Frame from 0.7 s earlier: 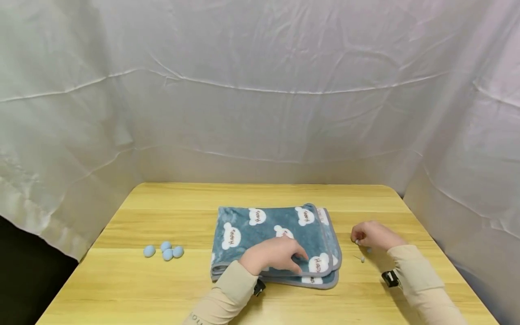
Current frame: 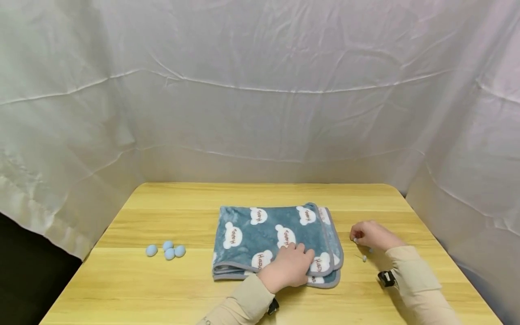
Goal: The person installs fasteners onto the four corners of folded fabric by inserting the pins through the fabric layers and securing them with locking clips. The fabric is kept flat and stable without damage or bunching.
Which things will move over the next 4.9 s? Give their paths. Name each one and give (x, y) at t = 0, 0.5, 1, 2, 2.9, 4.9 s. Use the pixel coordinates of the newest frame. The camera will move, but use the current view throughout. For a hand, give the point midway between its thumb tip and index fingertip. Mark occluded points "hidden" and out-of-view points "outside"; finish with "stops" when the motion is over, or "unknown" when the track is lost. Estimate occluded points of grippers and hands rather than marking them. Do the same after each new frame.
small blue-headed fastener pin: (356, 240) (352, 232) (347, 220) (304, 225) (305, 224) hidden
left hand: (311, 267) (312, 257) (302, 230) (296, 212) (299, 215) unknown
right hand: (355, 242) (351, 233) (346, 220) (305, 225) (306, 222) (303, 227)

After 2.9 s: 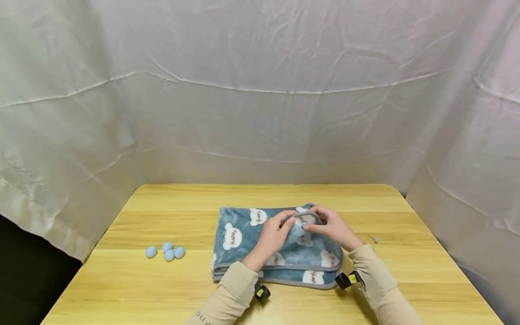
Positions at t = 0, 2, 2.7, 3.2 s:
round light blue locking clip: (151, 252) hidden (206, 209) (257, 191)

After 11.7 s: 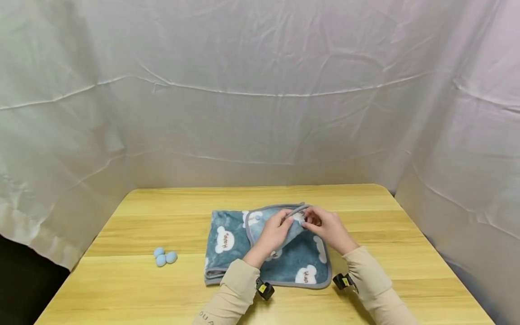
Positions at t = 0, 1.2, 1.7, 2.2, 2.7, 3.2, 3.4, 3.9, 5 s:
round light blue locking clip: (171, 257) (171, 257) (173, 256) (174, 256) (184, 245) (221, 217) (237, 209) (273, 200) (293, 212)
left hand: (297, 215) (269, 241) (191, 250) (177, 253) (189, 243) (227, 217) (244, 209) (279, 200) (296, 207)

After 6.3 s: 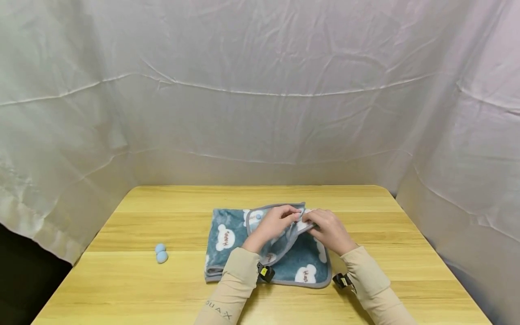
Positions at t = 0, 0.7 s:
left hand: (302, 213) (301, 227)

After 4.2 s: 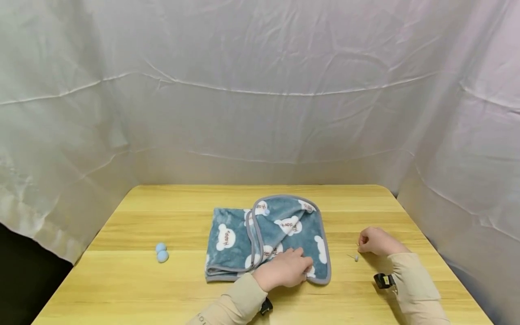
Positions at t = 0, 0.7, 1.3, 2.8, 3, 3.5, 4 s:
small blue-headed fastener pin: (361, 248) (345, 228) (303, 226) (292, 233) hidden hidden hidden
left hand: (307, 275) (293, 227) (285, 213) (295, 222) (294, 224) (291, 231) (264, 239)
right hand: (361, 249) (344, 228) (302, 227) (291, 228) (292, 228) (297, 227) (296, 225)

